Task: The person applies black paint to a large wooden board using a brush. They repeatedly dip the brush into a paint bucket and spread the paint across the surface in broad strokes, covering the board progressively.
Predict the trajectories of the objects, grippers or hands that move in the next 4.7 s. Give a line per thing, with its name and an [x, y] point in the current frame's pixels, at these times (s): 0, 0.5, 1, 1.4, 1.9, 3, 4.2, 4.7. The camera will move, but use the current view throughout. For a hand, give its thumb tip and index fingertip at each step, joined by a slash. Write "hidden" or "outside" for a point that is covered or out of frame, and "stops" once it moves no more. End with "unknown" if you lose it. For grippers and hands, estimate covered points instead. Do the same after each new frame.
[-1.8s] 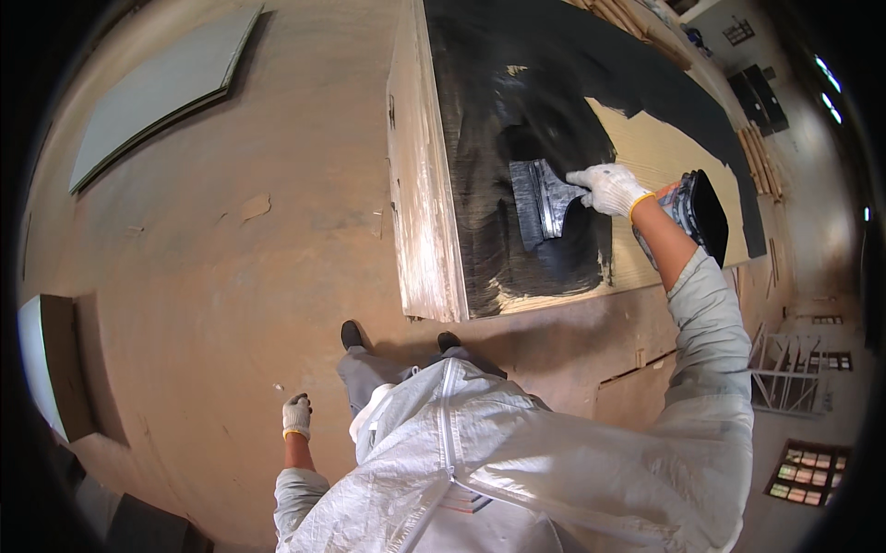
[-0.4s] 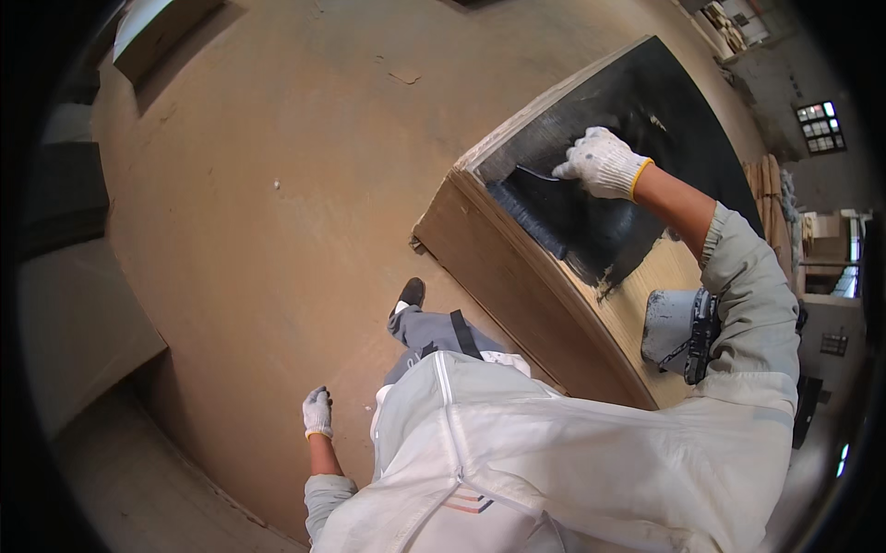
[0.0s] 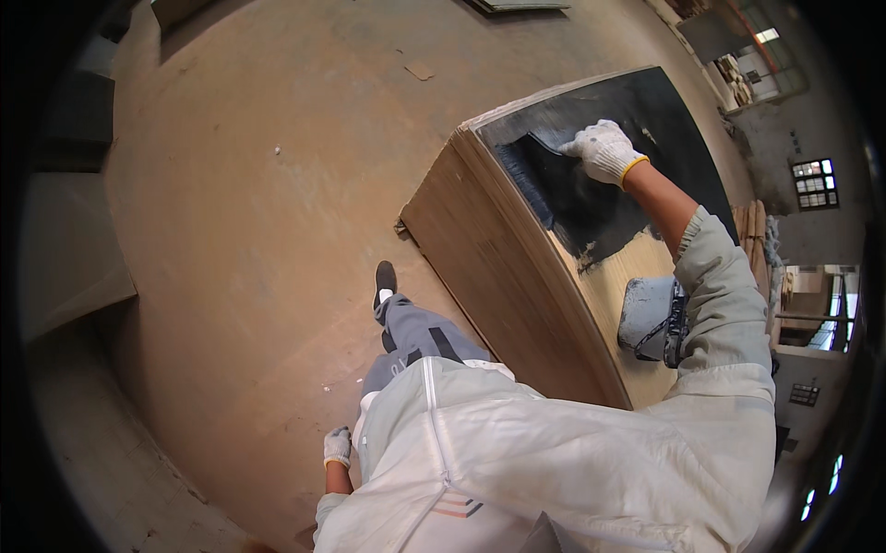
wide black paint brush: [545, 158] [570, 188] [604, 213] [604, 226] [621, 198] [566, 205] [642, 132] [635, 128]
left hand: [344, 426]/[346, 422] [347, 410]/[349, 406] [350, 402]/[353, 398] [350, 398]/[352, 394] [336, 327]/[339, 324] [527, 202]/[554, 186] [633, 115]/[632, 115] [628, 102]/[624, 102]
right hand: [589, 168]/[569, 158] [613, 193]/[595, 186] [631, 233]/[624, 214] [637, 231]/[626, 222] [647, 202]/[645, 200] [535, 219]/[532, 212] [464, 388]/[463, 385] [463, 386]/[461, 382]

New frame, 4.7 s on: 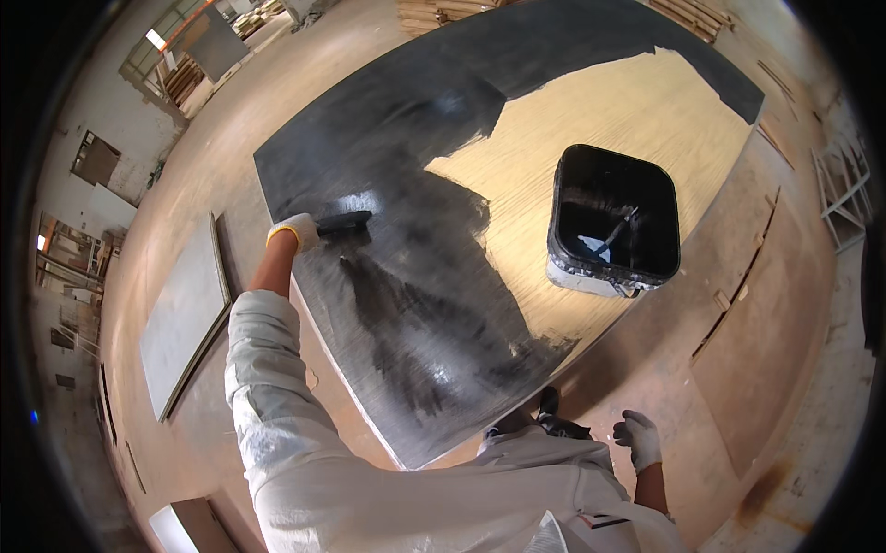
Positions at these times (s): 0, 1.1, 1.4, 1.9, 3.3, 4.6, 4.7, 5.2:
wide black paint brush: [341, 223] [348, 278] [349, 295] [325, 298] [439, 202] [479, 390] [495, 383] [505, 373]
square bucket of black paint: [615, 221] [615, 221] [615, 221] [615, 221] [615, 221] [609, 178] [626, 157] [666, 102]
left hand: [311, 240]/[313, 239] [315, 303]/[325, 295] [318, 330]/[328, 319] [291, 320]/[302, 309] [415, 225]/[416, 214] [484, 425]/[469, 427] [495, 418]/[483, 420] [513, 406]/[505, 415]
right hand: [629, 421]/[625, 414] [630, 399]/[625, 391] [633, 403]/[629, 396] [632, 394]/[628, 386] [605, 344]/[592, 336] [648, 130]/[637, 132] [664, 113]/[655, 115] [699, 84]/[693, 83]

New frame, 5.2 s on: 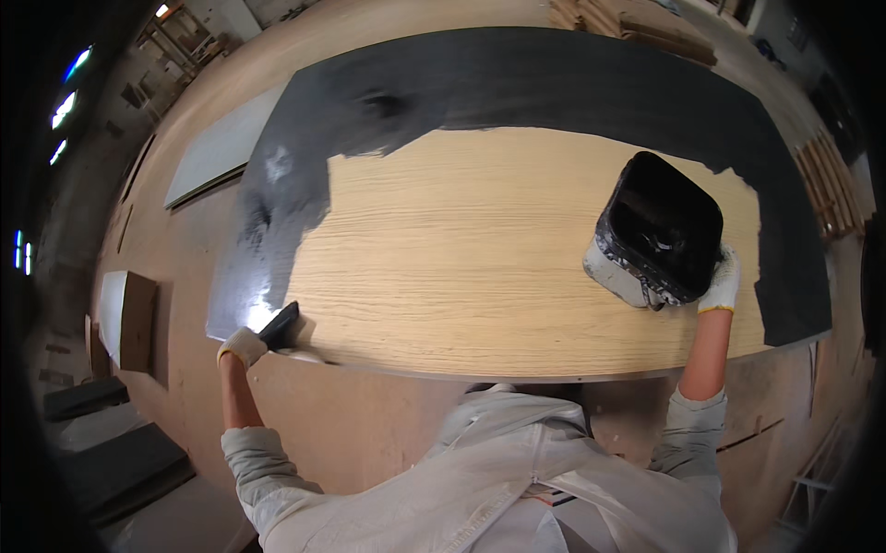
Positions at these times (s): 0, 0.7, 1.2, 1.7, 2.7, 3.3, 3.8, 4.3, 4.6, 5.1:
wide black paint brush: [278, 326] [520, 255] [575, 249] [701, 196] [738, 234] [770, 244] [639, 180] [351, 231] [357, 222] [634, 166]
square bucket of black paint: [655, 231] [722, 235] [739, 240] stops
left hand: [260, 346]/[257, 348] [513, 283]/[481, 267] [600, 282]/[605, 280] [521, 336]/[524, 318] [506, 346]/[510, 325] [508, 345]/[511, 324] [379, 343]/[372, 325] [389, 347]/[380, 329] [385, 349]/[379, 332] [382, 350]/[377, 334]
right hand: [720, 240]/[711, 233] [770, 261]/[762, 248] [637, 313]/[642, 284] [717, 261]/[727, 225] [757, 255]/[746, 241] [795, 257]/[786, 235] [666, 205]/[668, 185] [369, 253]/[371, 242] [372, 239]/[373, 226] [644, 176]/[647, 176]

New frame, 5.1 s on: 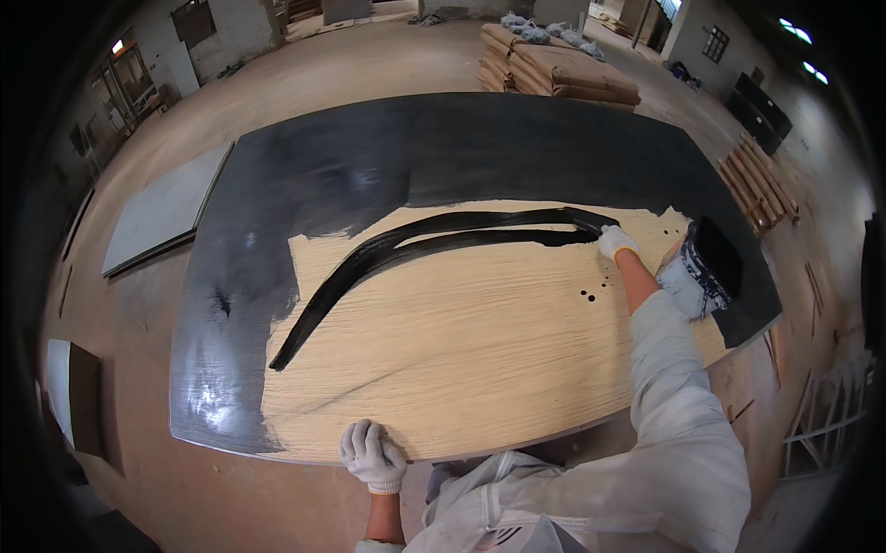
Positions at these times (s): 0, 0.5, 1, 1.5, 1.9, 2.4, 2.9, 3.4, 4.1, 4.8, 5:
wide black paint brush: [592, 223] [583, 278] [513, 289] [394, 315] [521, 246] [333, 240] [307, 243] [305, 256] [302, 359] [352, 320] [376, 285]
left hand: [386, 443]/[377, 428] [375, 442]/[367, 430] [383, 442]/[371, 427] [386, 441]/[379, 428] [364, 437]/[356, 424] [360, 438]/[352, 424] [354, 438]/[346, 423] [351, 436]/[342, 420] [358, 440]/[349, 425] [368, 442]/[362, 428] [368, 442]/[360, 429]
right hand: [604, 231]/[604, 229] [605, 305]/[601, 291] [537, 322]/[532, 300] [427, 342]/[424, 325] [534, 267]/[534, 253] [349, 245]/[349, 240] [330, 245]/[324, 241] [342, 242]/[316, 247] [338, 361]/[327, 351] [394, 339]/[379, 323] [420, 299]/[405, 286]

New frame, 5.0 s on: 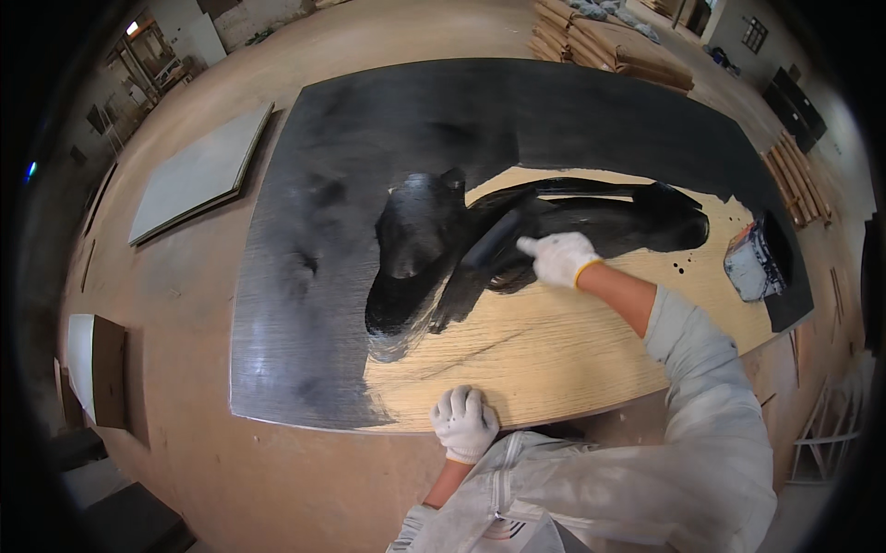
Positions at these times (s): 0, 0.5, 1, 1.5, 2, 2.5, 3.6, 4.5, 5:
wide black paint brush: [497, 242] [526, 180] [469, 204] [609, 185] [613, 181] [681, 202] [701, 216] [678, 203] [698, 206]
left hand: [483, 406]/[478, 392] [472, 405]/[471, 396] [465, 407]/[464, 396] [468, 405]/[468, 396] [458, 410]/[459, 400] [455, 409]/[453, 401] stops
right hand: [546, 259]/[526, 245] [534, 196]/[529, 194] [493, 213]/[487, 210] [625, 192]/[622, 190] [616, 195]/[614, 196] [699, 216]/[692, 205] [720, 222]/[719, 222] [697, 211]/[696, 209] [717, 209]/[719, 207]

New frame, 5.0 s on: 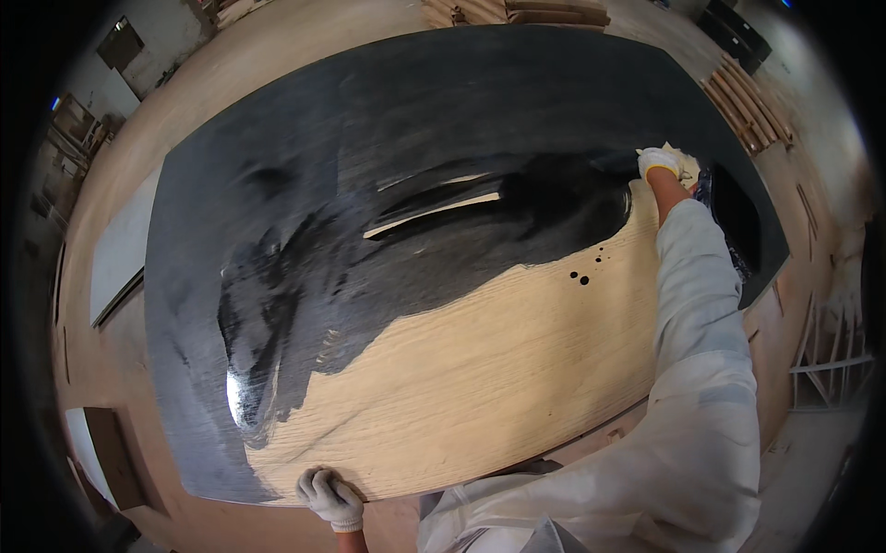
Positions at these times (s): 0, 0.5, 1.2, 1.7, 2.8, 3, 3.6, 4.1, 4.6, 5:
wide black paint brush: [620, 165] [648, 163] [640, 185] [645, 179] [502, 194] [406, 256] [468, 199] [415, 211] [350, 243] [427, 216]
right hand: [646, 164]/[650, 159] [673, 161]/[673, 157] [673, 182]/[655, 174] [673, 179]/[671, 164] [542, 187]/[526, 182] [463, 238]/[440, 231] [495, 199]/[484, 193] [446, 209]/[434, 202] [402, 232]/[381, 223] [471, 221]/[454, 199]

